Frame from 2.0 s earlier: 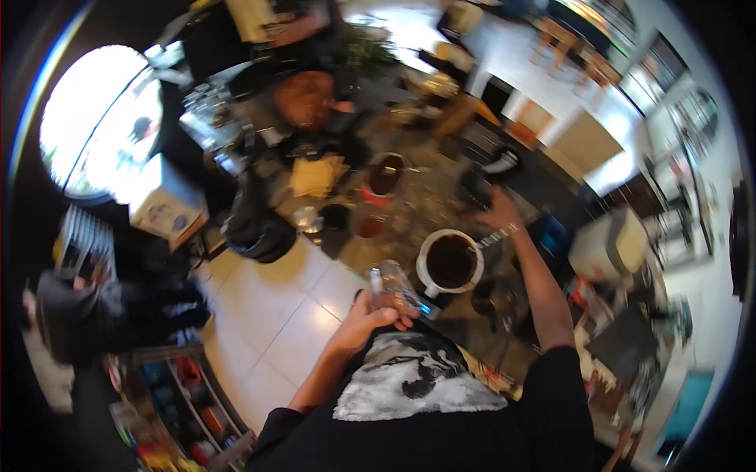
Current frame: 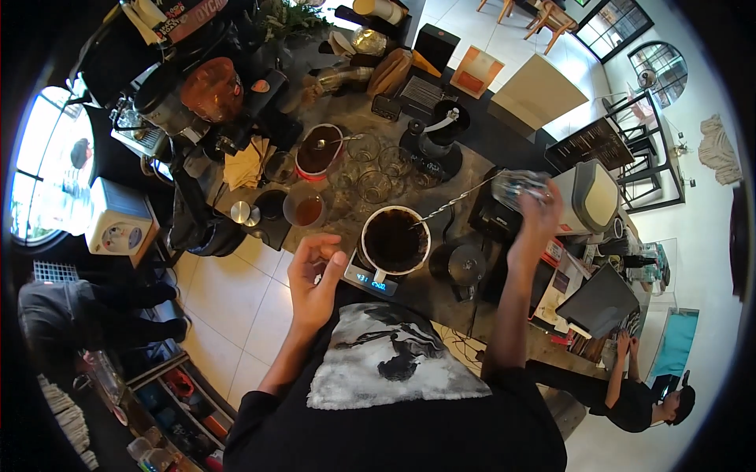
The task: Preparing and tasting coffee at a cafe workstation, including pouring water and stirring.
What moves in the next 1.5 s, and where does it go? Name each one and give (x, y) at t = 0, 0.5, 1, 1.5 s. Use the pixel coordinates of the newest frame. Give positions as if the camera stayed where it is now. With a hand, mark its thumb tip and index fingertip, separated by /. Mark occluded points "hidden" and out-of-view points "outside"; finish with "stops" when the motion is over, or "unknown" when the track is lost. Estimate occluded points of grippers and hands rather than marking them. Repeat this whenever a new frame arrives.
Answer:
clear drinking glass: (519, 191) (430, 185) (421, 187) (428, 187)
left hand: (346, 258)/(340, 239) (360, 269)/(347, 238) stops
right hand: (525, 200)/(548, 184) (416, 203)/(424, 165) (415, 203)/(414, 177) (417, 196)/(415, 175)

